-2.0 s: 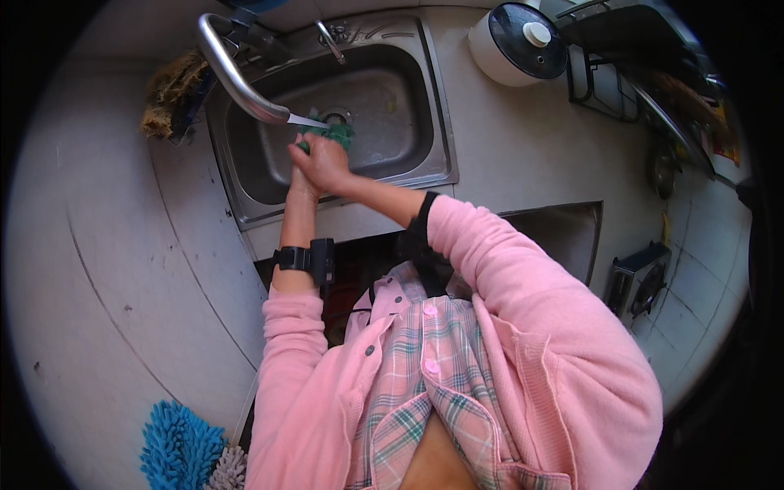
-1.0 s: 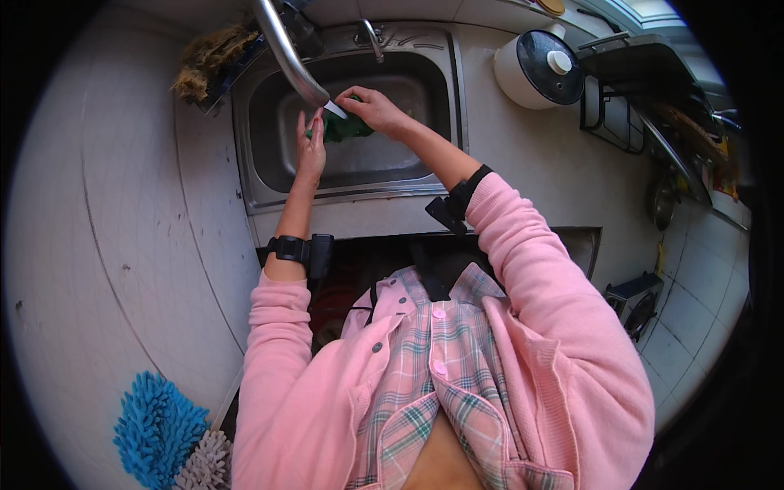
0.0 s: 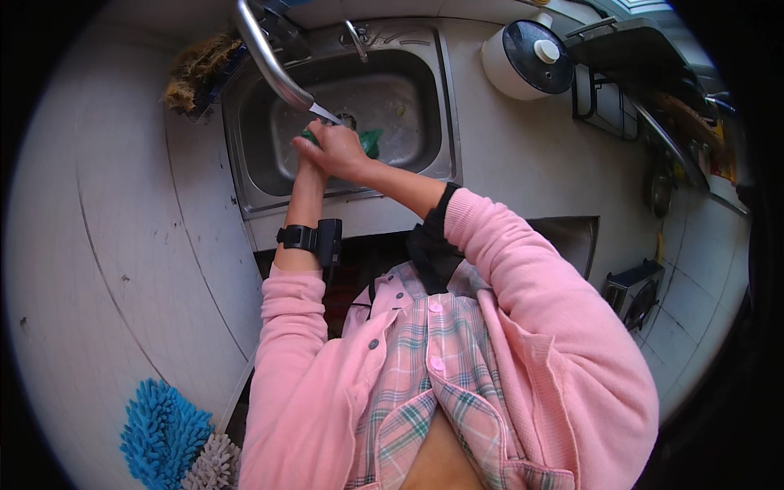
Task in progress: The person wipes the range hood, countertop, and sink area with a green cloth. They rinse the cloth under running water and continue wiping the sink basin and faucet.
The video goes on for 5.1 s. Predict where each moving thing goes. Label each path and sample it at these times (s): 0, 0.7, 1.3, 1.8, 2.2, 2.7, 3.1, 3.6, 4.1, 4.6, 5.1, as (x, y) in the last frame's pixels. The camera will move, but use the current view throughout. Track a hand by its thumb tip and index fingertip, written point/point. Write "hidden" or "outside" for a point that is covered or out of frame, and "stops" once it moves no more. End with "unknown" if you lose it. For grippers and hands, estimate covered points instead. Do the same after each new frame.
green cloth: (364, 142) (347, 149) (331, 129) (342, 142) (341, 122) (339, 146) (339, 143) (342, 141) (342, 144) (345, 156) (343, 141)
left hand: (313, 123)/(329, 118) (286, 107)/(339, 98) (326, 126)/(341, 123) (309, 121)/(336, 115) (312, 119)/(342, 122) (324, 120)/(338, 119) (317, 123)/(335, 134) (322, 115)/(335, 119) (310, 116)/(332, 120) (323, 120)/(338, 118) (314, 114)/(335, 113)
right hand: (301, 133)/(316, 128) (326, 117)/(328, 104) (323, 128)/(332, 125) (336, 103)/(344, 101) (309, 148)/(315, 139) (336, 111)/(346, 110) (328, 125)/(330, 116) (328, 98)/(341, 107) (329, 95)/(341, 103) (319, 116)/(330, 123) (333, 101)/(340, 106)

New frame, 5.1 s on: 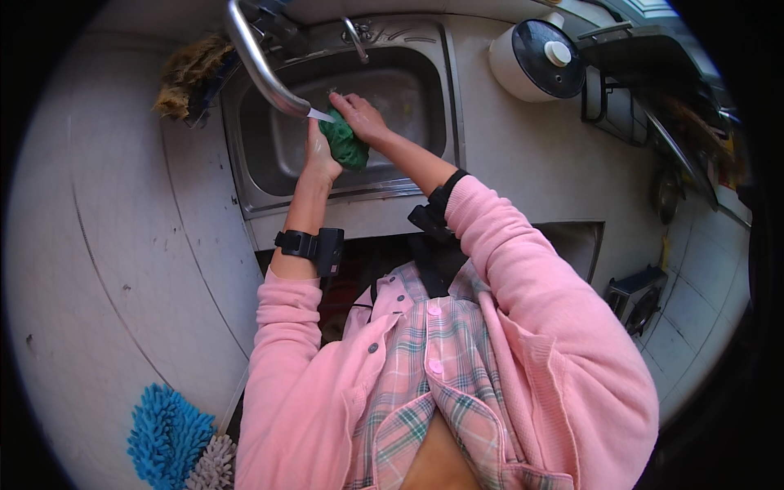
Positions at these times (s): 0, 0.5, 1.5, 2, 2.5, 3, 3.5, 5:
green cloth: (344, 141) (329, 120) (331, 131) (341, 134) (355, 117) (340, 149) (335, 127) (315, 64)
left hand: (314, 113)/(336, 112) (318, 123)/(338, 125) (312, 119)/(355, 124) (324, 117)/(323, 116) (313, 120)/(338, 119) (323, 119)/(336, 118) (310, 113)/(319, 107) (318, 87)/(320, 89)
right hand: (333, 100)/(341, 104) (315, 144)/(327, 135) (315, 107)/(319, 105) (331, 93)/(319, 112) (311, 129)/(315, 124) (328, 104)/(337, 96) (330, 122)/(342, 118) (317, 65)/(310, 32)

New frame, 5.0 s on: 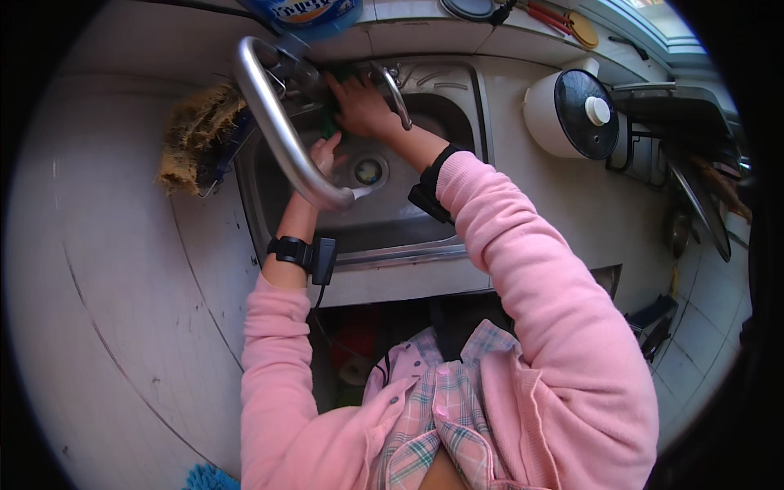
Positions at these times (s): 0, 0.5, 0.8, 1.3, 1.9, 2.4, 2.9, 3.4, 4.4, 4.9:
green cloth: (334, 108) (371, 156) (359, 193) (366, 197) (387, 182) (365, 216) (377, 188) (360, 185) (394, 132) (412, 209)
large curved faucet spout: (272, 125) (272, 125) (272, 125) (272, 125) (272, 125) (272, 125) (272, 125) (272, 125) (278, 151) (231, 158)
left hand: (338, 134)/(340, 135) (353, 155)/(364, 161) (344, 183)/(367, 184) (363, 176)/(382, 171) (344, 179)/(373, 180) (351, 177)/(367, 172) (392, 189)/(364, 173) (370, 179)/(363, 175) (344, 217)/(334, 187) (274, 224)/(268, 204)
right hand: (338, 110)/(329, 72) (380, 132)/(376, 120) (342, 222)/(348, 221) (360, 183)/(370, 184) (342, 202)/(353, 195) (357, 177)/(364, 173) (365, 159)/(353, 175) (356, 163)/(342, 181) (397, 138)/(389, 130) (379, 204)/(379, 197)

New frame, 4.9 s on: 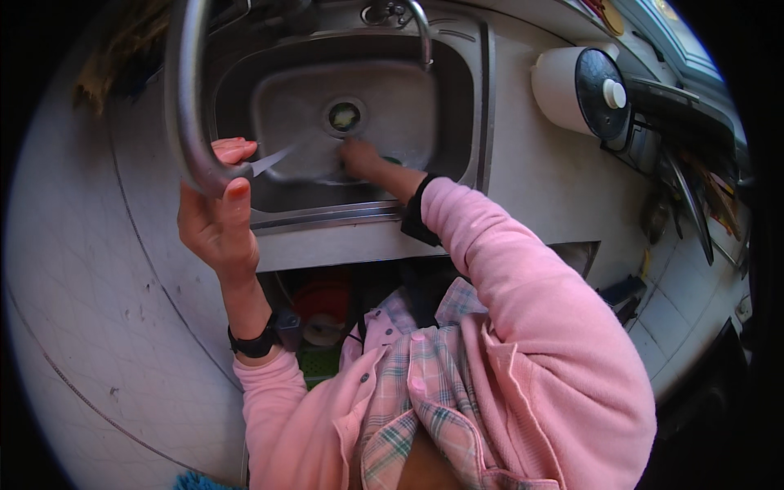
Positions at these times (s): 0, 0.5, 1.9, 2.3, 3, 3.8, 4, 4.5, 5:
green cloth: (387, 162) (402, 148) (261, 68) (391, 107) (343, 164) (435, 164) (439, 75) (349, 111) (320, 135)
large curved faucet spout: (185, 92) (162, 125) (155, 95) (154, 110) (158, 154) (167, 116) (171, 114) (195, 88) (229, 76)
left hand: (240, 180)/(231, 153) (203, 180)/(199, 155) (188, 182)/(193, 153) (188, 176)/(194, 148) (187, 183)/(192, 146) (204, 177)/(210, 147) (211, 182)/(217, 151) (247, 184)/(249, 153) (297, 127)/(328, 120)
right hand: (351, 155)/(351, 146) (397, 147)/(399, 145) (286, 83)/(266, 86) (390, 102)/(383, 93) (346, 158)/(331, 163) (440, 168)/(436, 159) (439, 116)/(441, 113) (354, 108)/(349, 104) (327, 142)/(321, 129)

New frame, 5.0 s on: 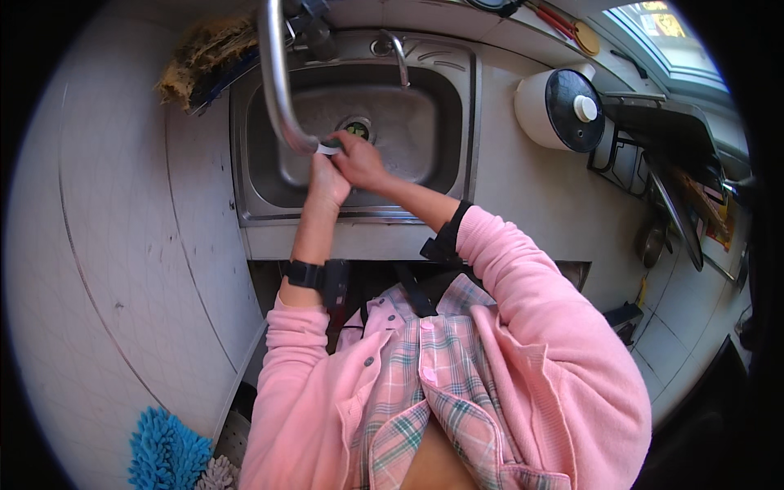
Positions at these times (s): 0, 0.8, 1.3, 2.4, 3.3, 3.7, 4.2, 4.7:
green cloth: (333, 145) (340, 161) (328, 123) (321, 155) (330, 175) (347, 158) (346, 147) (349, 157)
left hand: (314, 136)/(341, 134) (321, 146)/(332, 141) (311, 138)/(335, 140) (294, 136)/(308, 137) (323, 138)/(337, 135) (305, 137)/(341, 135) (321, 145)/(337, 142) (321, 138)/(339, 137)
right hand: (338, 151)/(334, 140) (332, 123)/(337, 129) (313, 153)/(321, 145) (308, 156)/(315, 136) (320, 140)/(333, 143) (330, 115)/(326, 125) (319, 154)/(324, 151) (331, 113)/(338, 117)

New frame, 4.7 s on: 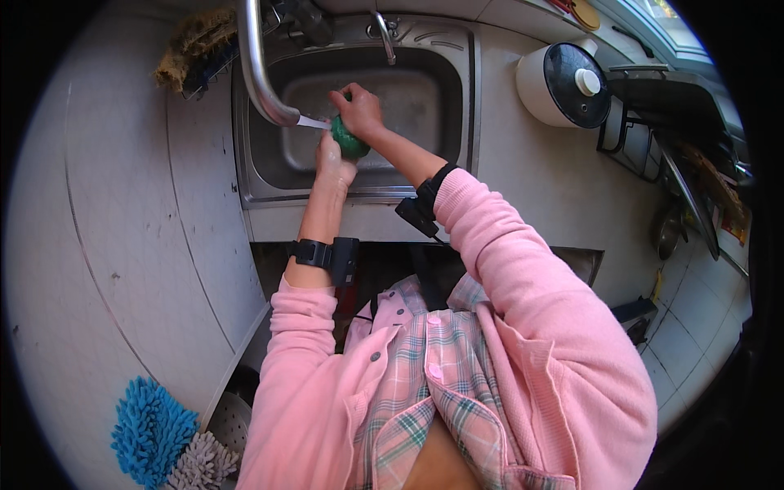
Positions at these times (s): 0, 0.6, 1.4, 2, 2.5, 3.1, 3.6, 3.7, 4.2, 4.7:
green cloth: (349, 138) (341, 139) (347, 139) (388, 133) (410, 131) (406, 132) (390, 151) (387, 156) (410, 156) (464, 243)
left hand: (322, 121)/(341, 120) (319, 118)/(346, 111) (368, 140)/(368, 148) (411, 149)/(405, 154) (423, 138)/(410, 137) (419, 151)/(395, 135) (360, 161)/(351, 154) (360, 160)/(352, 154) (347, 163)/(351, 160) (448, 231)/(446, 199)
right hand: (329, 95)/(337, 99) (311, 104)/(303, 104) (327, 119)/(331, 118) (361, 107)/(354, 112) (397, 96)/(391, 98) (403, 101)/(395, 103) (414, 120)/(406, 118) (412, 151)/(411, 135) (463, 126)/(454, 120) (460, 257)/(434, 205)

